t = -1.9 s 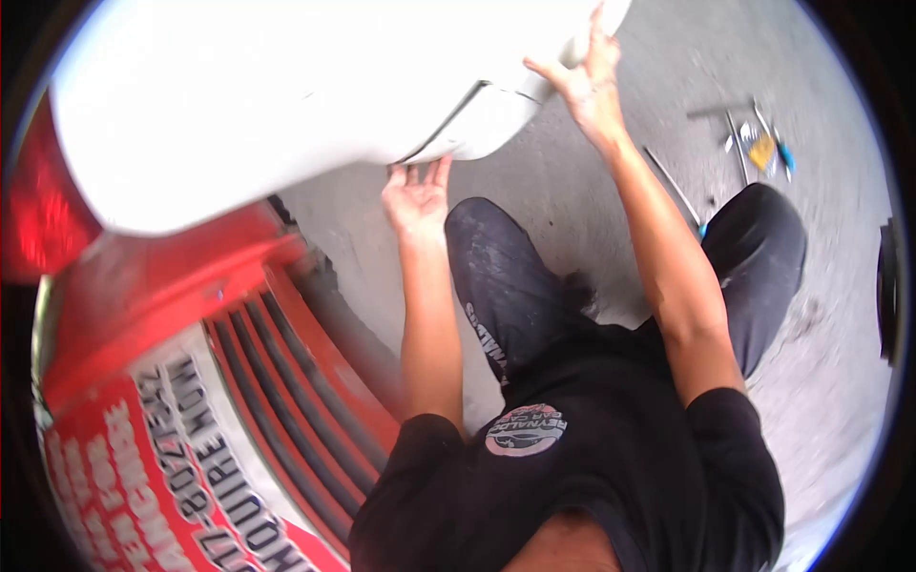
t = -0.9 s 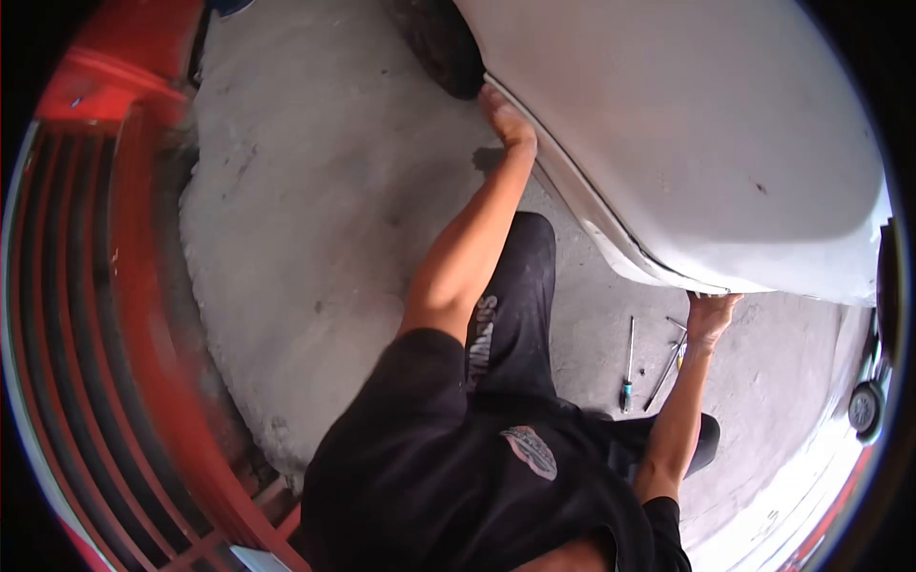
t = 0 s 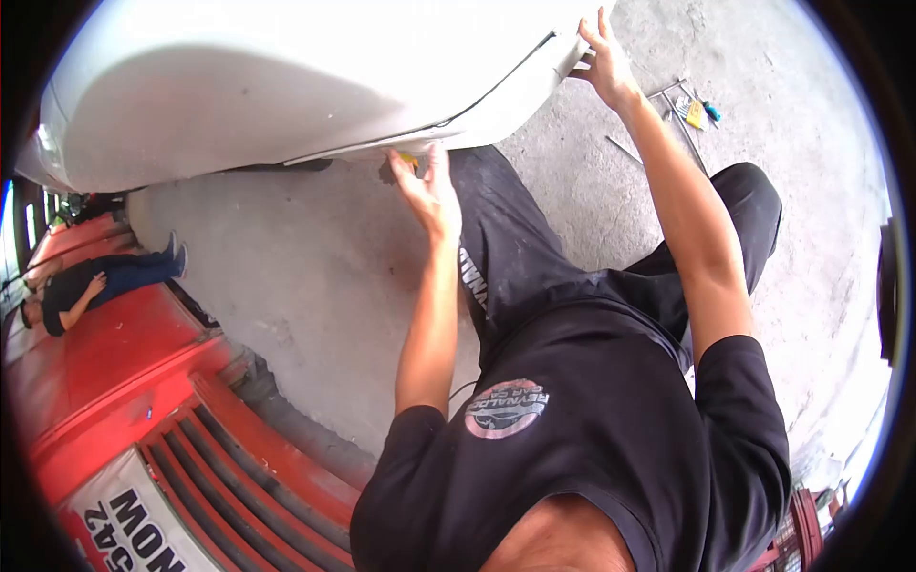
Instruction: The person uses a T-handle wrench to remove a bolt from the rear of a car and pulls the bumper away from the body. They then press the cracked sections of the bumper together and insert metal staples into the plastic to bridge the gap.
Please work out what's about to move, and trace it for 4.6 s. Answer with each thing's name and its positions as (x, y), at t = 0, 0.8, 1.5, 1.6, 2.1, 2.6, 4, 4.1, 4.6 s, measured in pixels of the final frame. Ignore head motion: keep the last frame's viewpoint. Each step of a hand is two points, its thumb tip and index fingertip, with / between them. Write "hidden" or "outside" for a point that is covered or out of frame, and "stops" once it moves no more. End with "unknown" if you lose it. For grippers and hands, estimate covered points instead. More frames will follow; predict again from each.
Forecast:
left hand: (423, 142)/(383, 141) (534, 100)/(541, 54) (527, 81)/(537, 40) (528, 82)/(542, 40) (530, 81)/(550, 40) (542, 79)/(550, 46) (537, 85)/(556, 47) (540, 86)/(555, 45) (537, 90)/(551, 40)
right hand: (579, 18)/(597, 12) (566, 32)/outside (557, 38)/(596, 3) (561, 38)/(595, 3) (576, 35)/(603, 3) (565, 34)/(599, 4) (561, 63)/(548, 64) stops

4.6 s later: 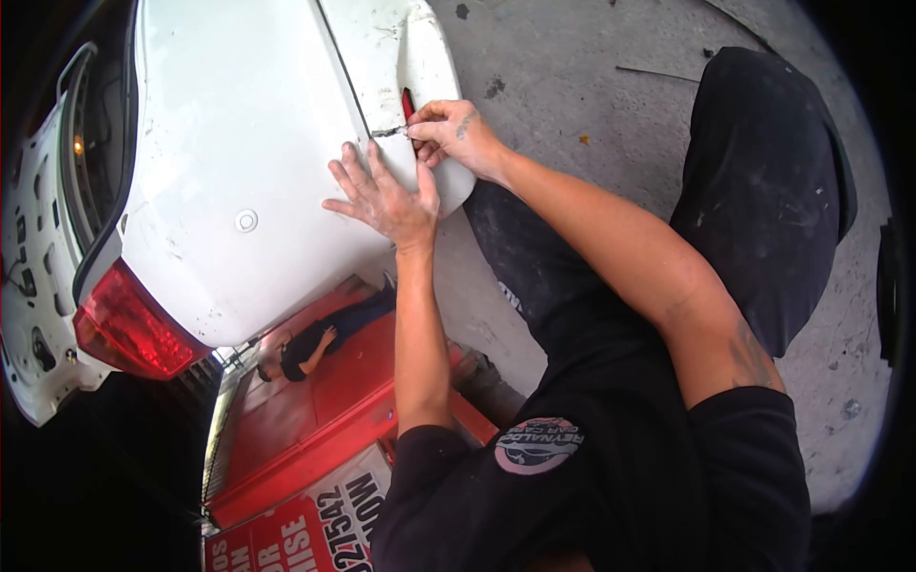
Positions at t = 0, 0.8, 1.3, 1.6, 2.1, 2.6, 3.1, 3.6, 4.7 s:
left hand: (421, 160)/(370, 138) (413, 160)/(378, 136) (397, 149)/(382, 138) (388, 157)/(383, 141) (383, 162)/(381, 143) (381, 163)/(382, 144) (380, 165)/(382, 144) (385, 160)/(383, 143) (402, 153)/(374, 140)
right hand: (411, 126)/(408, 128) (412, 124)/(411, 129) (412, 128)/(409, 130) (406, 124)/(418, 132) (390, 128)/(415, 109) (398, 126)/(417, 119) (402, 128)/(413, 133) (405, 127)/(409, 136) (412, 126)/(414, 134)

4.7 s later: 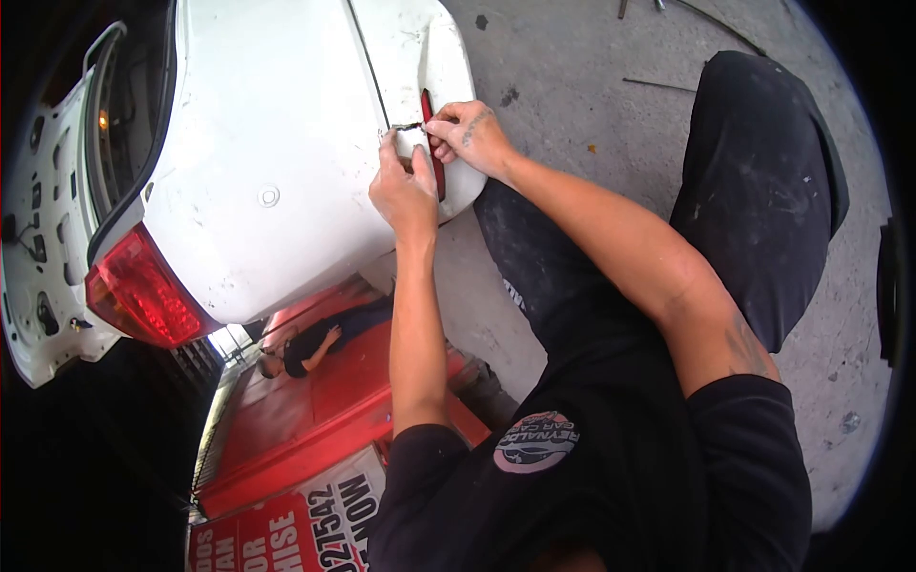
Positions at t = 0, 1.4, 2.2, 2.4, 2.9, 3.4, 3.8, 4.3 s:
left hand: (419, 146)/(394, 132) (426, 188)/(415, 197) (426, 213)/(440, 225) (424, 212)/(441, 221) (418, 210)/(438, 211) (421, 206)/(443, 211) stops
right hand: (429, 122)/(431, 130) (425, 126)/(428, 131) (420, 131)/(423, 129) (422, 132)/(425, 131) (416, 132)/(419, 132) (421, 133)/(424, 131) (444, 144)/(430, 121) (450, 98)/(464, 83)

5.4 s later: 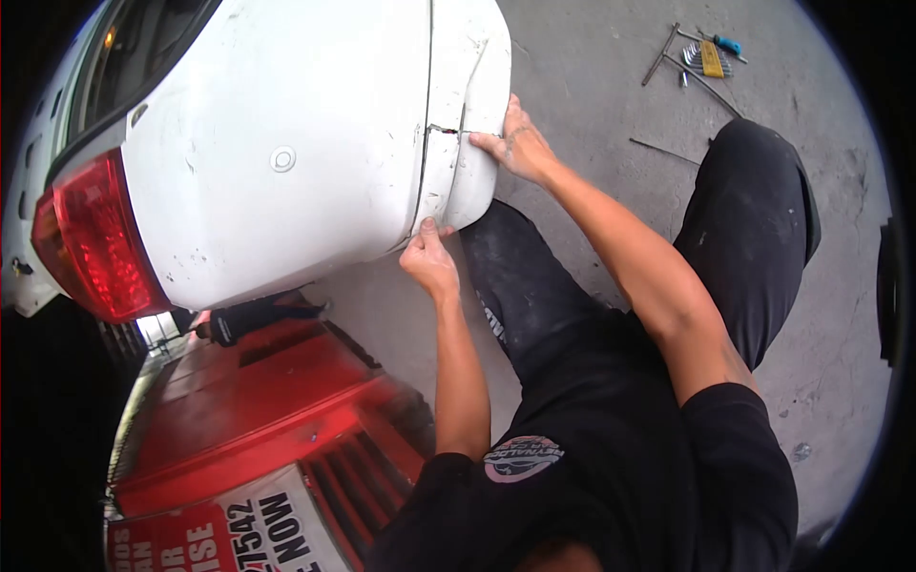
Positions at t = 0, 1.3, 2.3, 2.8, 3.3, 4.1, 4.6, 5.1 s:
cracked white rear bumper skirt: (459, 132) (455, 132) (445, 140) (459, 152) (443, 158) (452, 132) stops
left hand: (427, 212)/(443, 229) (405, 214)/(449, 184) (397, 219)/(443, 176) (412, 227)/(452, 201) (365, 258)/(365, 246) (435, 198)/(388, 245) (446, 185)/(382, 244) (449, 184)/(393, 247)
right hand: (474, 136)/(508, 94) (423, 124)/(450, 111) (420, 142)/(442, 118) (433, 151)/(447, 116) (427, 156)/(445, 113) (429, 112)/(453, 117) (430, 114)/(464, 106) (428, 110)/(474, 43)

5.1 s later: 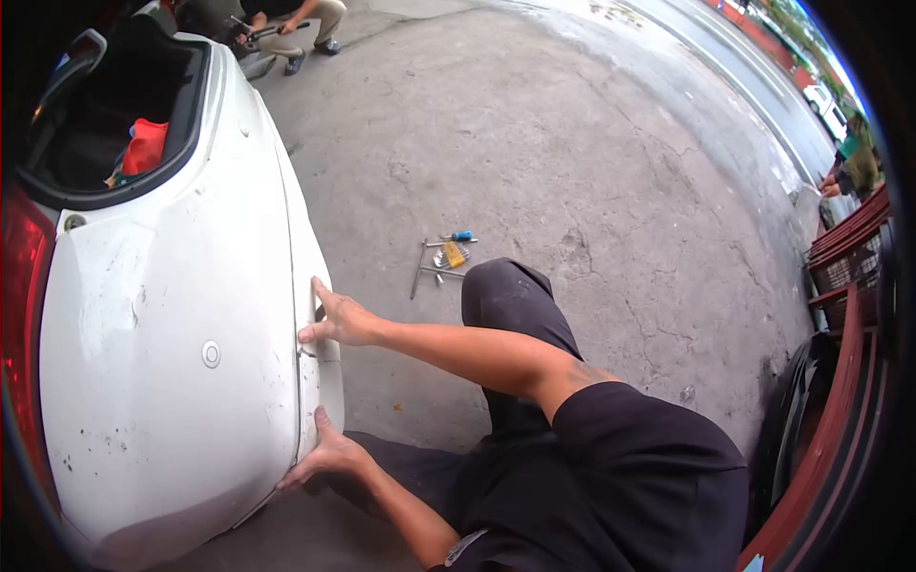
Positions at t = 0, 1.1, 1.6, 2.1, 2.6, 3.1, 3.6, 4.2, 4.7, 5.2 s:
left hand: (318, 403)/(281, 481) (318, 400)/(282, 476) (319, 393)/(281, 465) (318, 395)/(282, 465) (313, 399)/(284, 472) (318, 393)/(286, 462) (316, 393)/(290, 464) (314, 396)/(297, 476) stops
right hand: (298, 332)/(318, 279) (297, 248)/(303, 227) (295, 262)/(299, 230) (290, 278)/(293, 239) (289, 276)/(295, 239) (285, 286)/(292, 242) (307, 320)/(306, 264) (331, 356)/(323, 360) stops

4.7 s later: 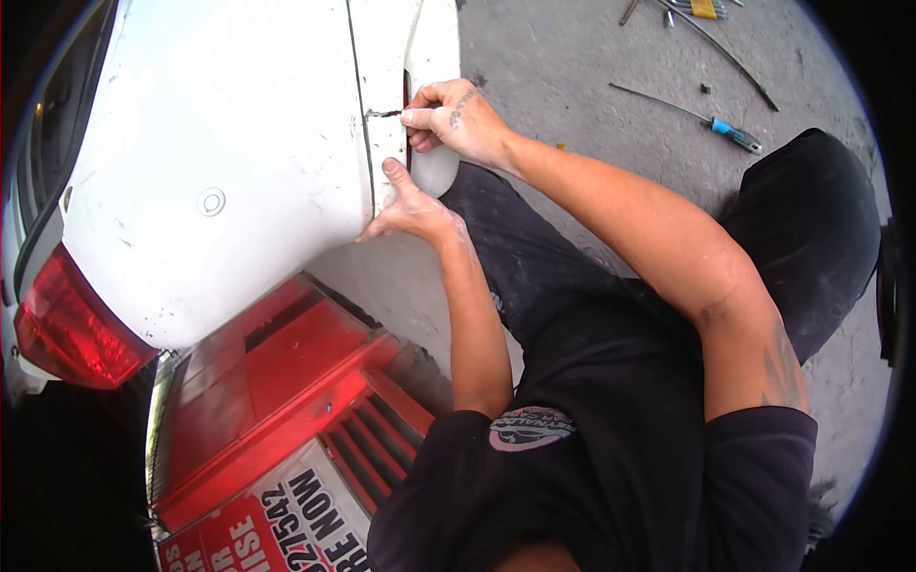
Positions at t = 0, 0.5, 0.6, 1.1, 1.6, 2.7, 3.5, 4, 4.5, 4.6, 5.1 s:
left hand: (389, 155)/(370, 236) (388, 159)/(367, 237) (391, 167)/(367, 237) (426, 159)/(374, 139) (409, 160)/(365, 145) stops

